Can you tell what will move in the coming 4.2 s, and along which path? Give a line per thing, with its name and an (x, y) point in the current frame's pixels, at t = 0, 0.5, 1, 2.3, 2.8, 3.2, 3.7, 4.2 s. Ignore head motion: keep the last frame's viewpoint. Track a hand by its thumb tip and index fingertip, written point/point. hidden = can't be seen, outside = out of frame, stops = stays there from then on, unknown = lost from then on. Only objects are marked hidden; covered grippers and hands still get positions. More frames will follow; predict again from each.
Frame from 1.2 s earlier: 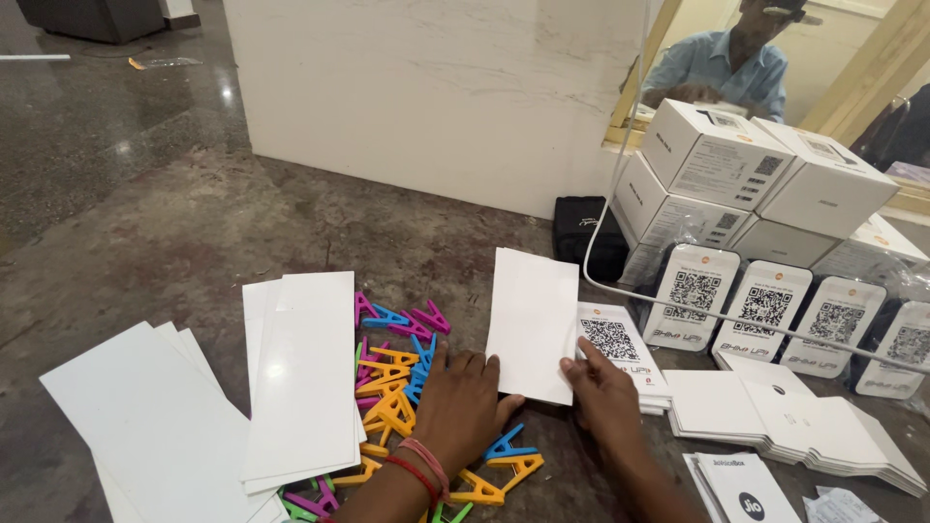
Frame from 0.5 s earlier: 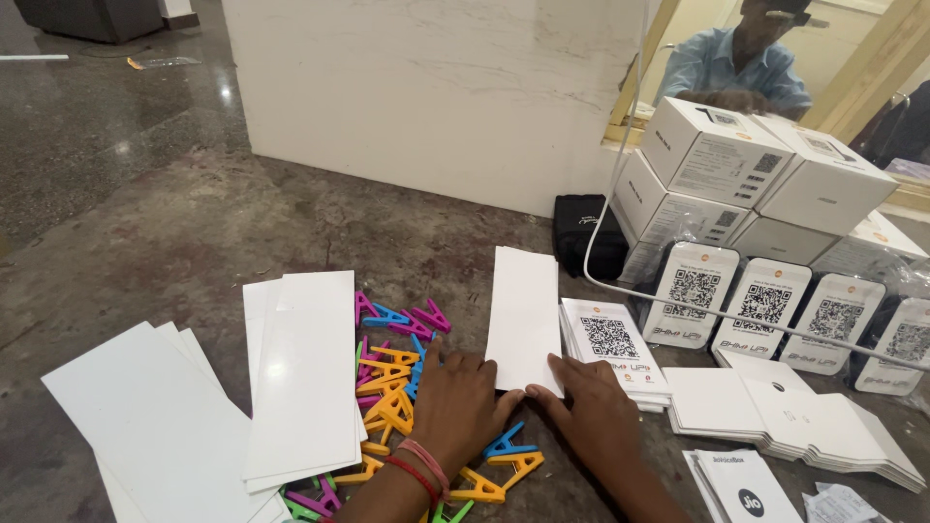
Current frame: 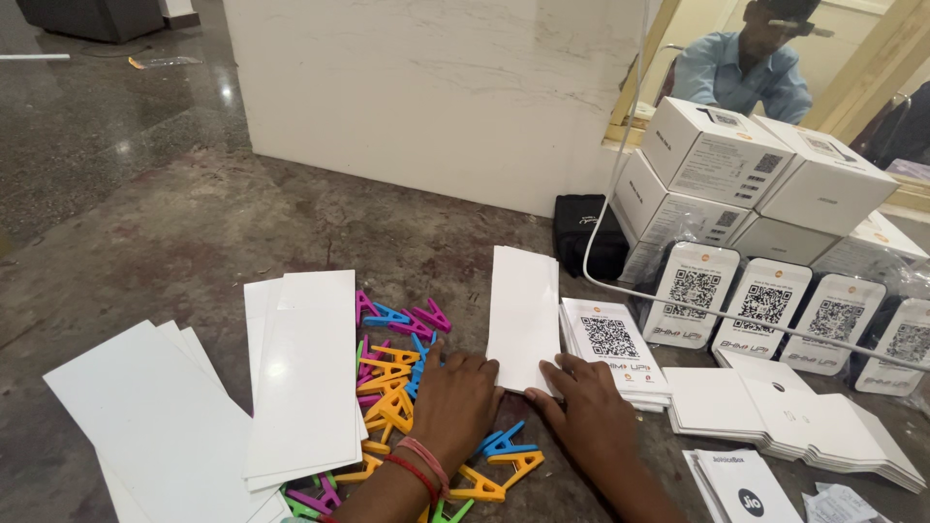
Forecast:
white paper sheet: (307, 375) (307, 375) (334, 371) (402, 340) (479, 362) (469, 346) (511, 310) (530, 315)
white paper sheet: (256, 363) (256, 363) (279, 367) (345, 366) stops
left hand: (500, 391)/(488, 379) (442, 345)/(413, 320) (385, 351)/(331, 325) (422, 317)/(409, 332) (451, 322)/(452, 308) (440, 317)/(437, 291) (498, 347)/(484, 305) (506, 359)/(499, 336)
right hand: (531, 395)/(545, 364) (523, 399)/(531, 367) (512, 410)/(516, 379) (511, 412)/(513, 385) (511, 425)/(533, 355) (500, 450)/(504, 376) (530, 393)/(545, 350) (548, 377)/(562, 348)

